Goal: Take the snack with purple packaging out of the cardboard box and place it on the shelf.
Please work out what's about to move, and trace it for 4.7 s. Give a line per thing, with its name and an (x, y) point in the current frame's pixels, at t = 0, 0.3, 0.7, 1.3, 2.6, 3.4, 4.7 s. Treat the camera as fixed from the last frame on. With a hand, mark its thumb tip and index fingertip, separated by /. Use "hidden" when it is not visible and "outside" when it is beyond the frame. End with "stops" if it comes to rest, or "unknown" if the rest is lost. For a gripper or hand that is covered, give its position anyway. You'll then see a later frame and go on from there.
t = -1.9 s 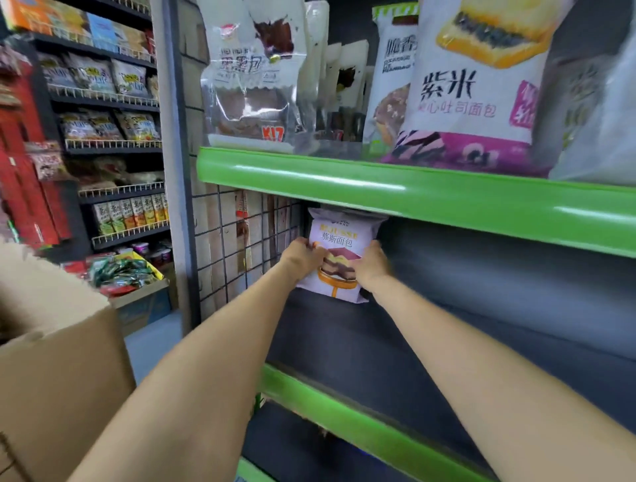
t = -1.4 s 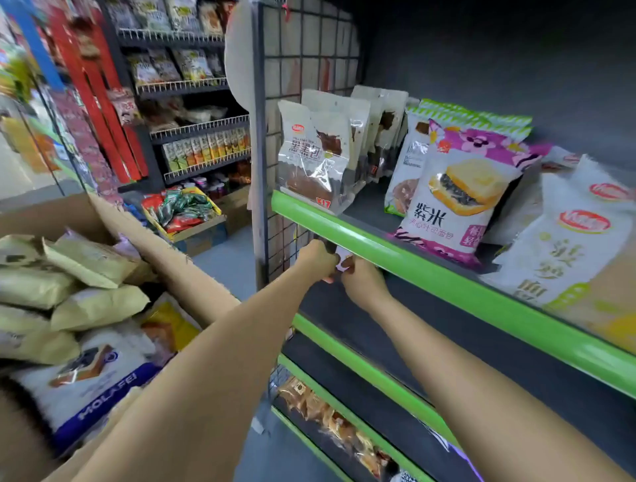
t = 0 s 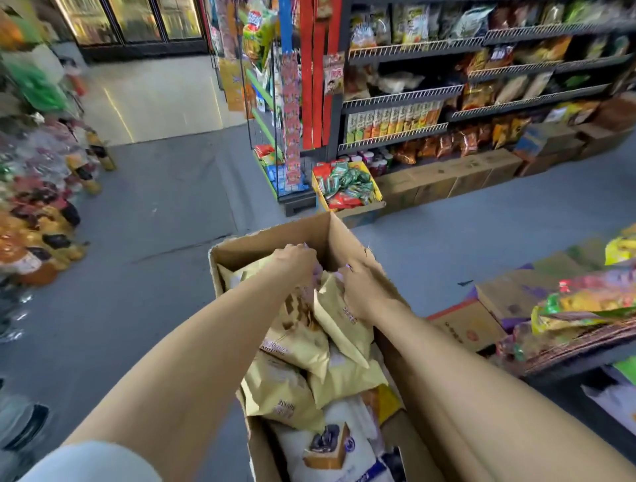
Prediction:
purple mousse bread packet: hidden (307, 285) (307, 285) (322, 267) outside outside outside
purple mousse bread packet: (323, 270) (323, 270) (323, 270) (372, 260) outside outside outside
beige mousse bread packet: (343, 318) (342, 324) (351, 349) (380, 379) stops
left hand: (313, 277)/(310, 265) (300, 276)/(314, 263) (300, 262)/(300, 253) (319, 254)/(326, 245) outside outside outside/(613, 423)
right hand: (343, 278)/(342, 268) (339, 267)/(335, 263) (343, 274)/(337, 274) (411, 285)/(402, 288) outside outside outside

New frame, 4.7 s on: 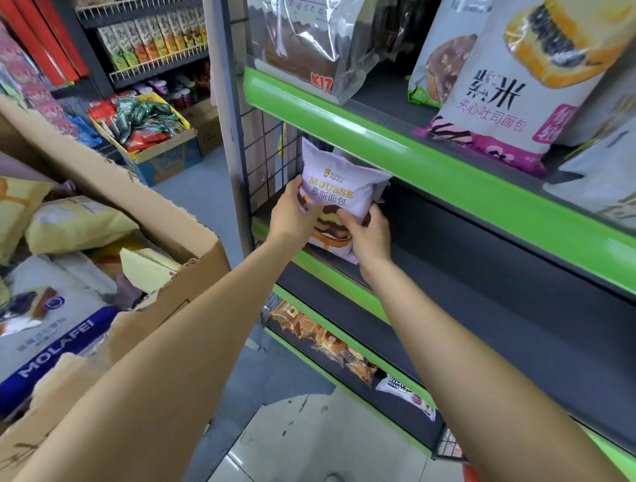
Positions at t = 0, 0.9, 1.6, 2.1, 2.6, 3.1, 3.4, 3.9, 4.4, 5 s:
purple mousse bread packet: (25, 171) (25, 171) (25, 171) (25, 171) outside outside (22, 93) (276, 249) (391, 300) (448, 272)
left hand: (320, 200)/(301, 174) (255, 179)/(267, 187) outside outside outside outside outside (276, 214)/(271, 226) (397, 264)/(379, 259) (413, 259)/(377, 236)
right hand: (336, 210)/(350, 208) (296, 205)/(286, 187) outside outside/(8, 160) outside outside outside/(52, 75) (317, 232)/(306, 210) (414, 305)/(410, 297) (461, 289)/(467, 274)

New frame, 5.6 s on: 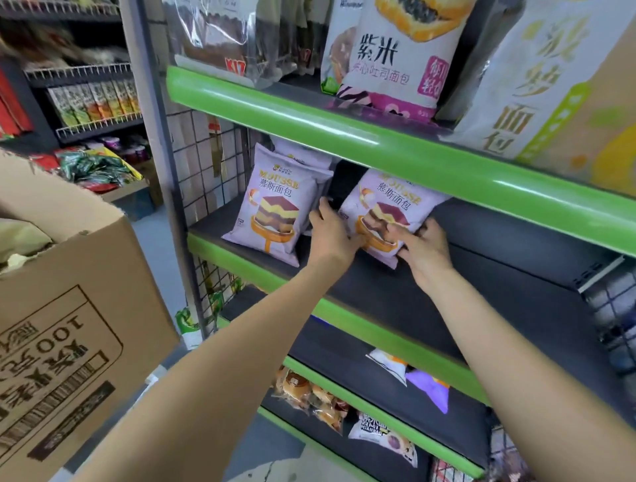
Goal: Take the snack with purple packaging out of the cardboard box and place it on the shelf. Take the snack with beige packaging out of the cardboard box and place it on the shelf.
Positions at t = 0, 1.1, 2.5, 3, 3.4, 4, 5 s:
purple mousse bread packet: (388, 214) (399, 193) stops
beige mousse bread packet: outside outside outside outside outside outside (292, 284)
beige mousse bread packet: outside outside outside outside outside outside (194, 124)
left hand: (365, 232)/(325, 199) (350, 190)/(344, 201) outside outside outside outside (191, 261)/(177, 166)
right hand: (386, 230)/(398, 212) (365, 225)/(352, 210) outside outside outside outside (304, 184)/(274, 204)

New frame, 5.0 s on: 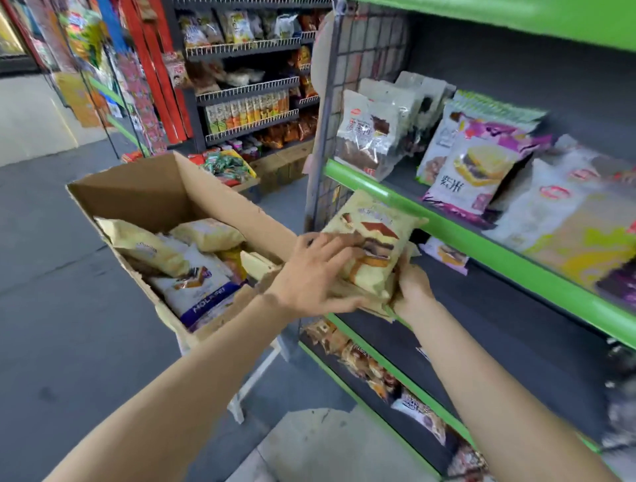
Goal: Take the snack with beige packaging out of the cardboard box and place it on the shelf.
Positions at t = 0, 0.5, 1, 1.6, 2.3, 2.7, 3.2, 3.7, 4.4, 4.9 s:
beige mousse bread packet: (383, 293) (431, 308) (447, 290) (451, 275) (451, 266) hidden hidden hidden hidden hidden
beige mousse bread packet: (370, 241) (396, 287) (403, 269) (404, 261) (409, 261) (436, 266) (444, 260) stops
beige mousse bread packet: (207, 235) (207, 235) (207, 235) (207, 235) (207, 235) (207, 235) (207, 235) (207, 235) (207, 235) (194, 227)
left hand: (368, 290)/(361, 253) (389, 283)/(379, 287) (407, 274)/(384, 264) (409, 270)/(382, 254) (410, 269)/(394, 253) (432, 274)/(422, 262) (430, 267)/(420, 253) (389, 257)/(390, 264) (174, 215)/(163, 211) (161, 249)/(147, 236)
right hand: (399, 249)/(381, 253) (424, 280)/(404, 284) (461, 282)/(455, 271) (462, 266)/(449, 248) (453, 243)/(446, 245) (451, 265)/(455, 257) (450, 272)/(459, 263) (421, 259)/(417, 252) (212, 220)/(213, 211) (182, 235)/(200, 219)

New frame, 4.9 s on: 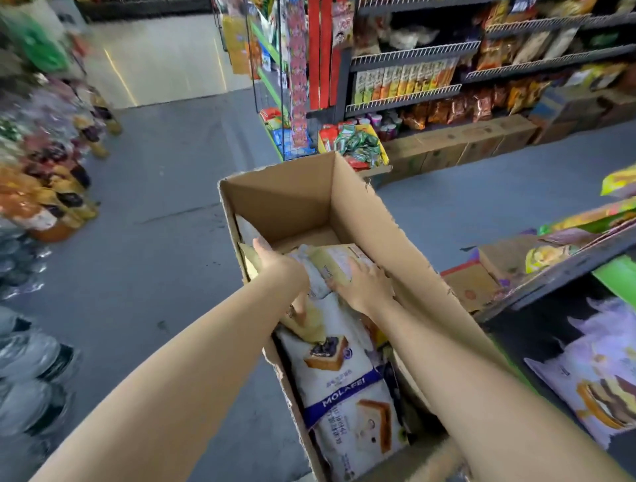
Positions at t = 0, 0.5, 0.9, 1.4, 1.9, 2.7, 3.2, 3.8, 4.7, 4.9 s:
beige mousse bread packet: (283, 293) (320, 243) (312, 280) (579, 453) outside outside outside outside outside outside
beige mousse bread packet: (338, 263) (358, 248) (396, 270) outside outside outside outside outside stops
left hand: (302, 304)/(287, 271) (331, 214)/(305, 239) (297, 228)/(326, 249) outside/(528, 327) outside outside outside/(605, 468) outside outside outside
right hand: (326, 279)/(347, 255) (370, 269)/(372, 249) (420, 342)/(421, 284) outside outside outside outside outside outside outside

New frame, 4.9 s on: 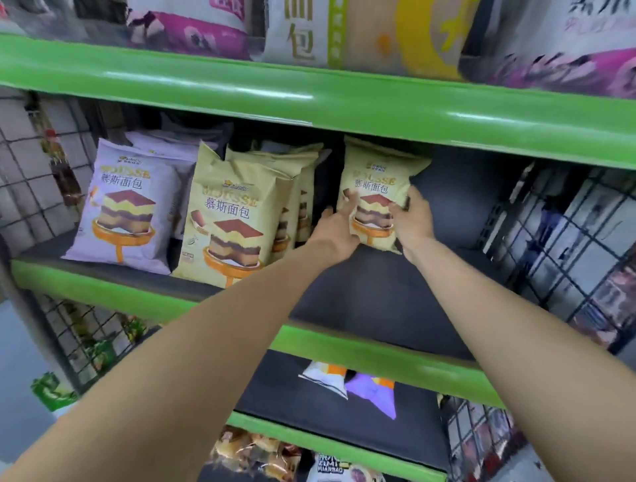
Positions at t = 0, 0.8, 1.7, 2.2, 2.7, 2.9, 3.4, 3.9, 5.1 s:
beige mousse bread packet: (376, 196) (363, 226) stops
beige mousse bread packet: outside outside outside outside outside hidden hidden outside (375, 205)
left hand: (349, 233)/(351, 185) (300, 198)/(308, 214) unknown
right hand: (393, 208)/(392, 191) (347, 221)/(327, 196) outside outside outside outside outside outside/(69, 146) (399, 219)/(399, 194)

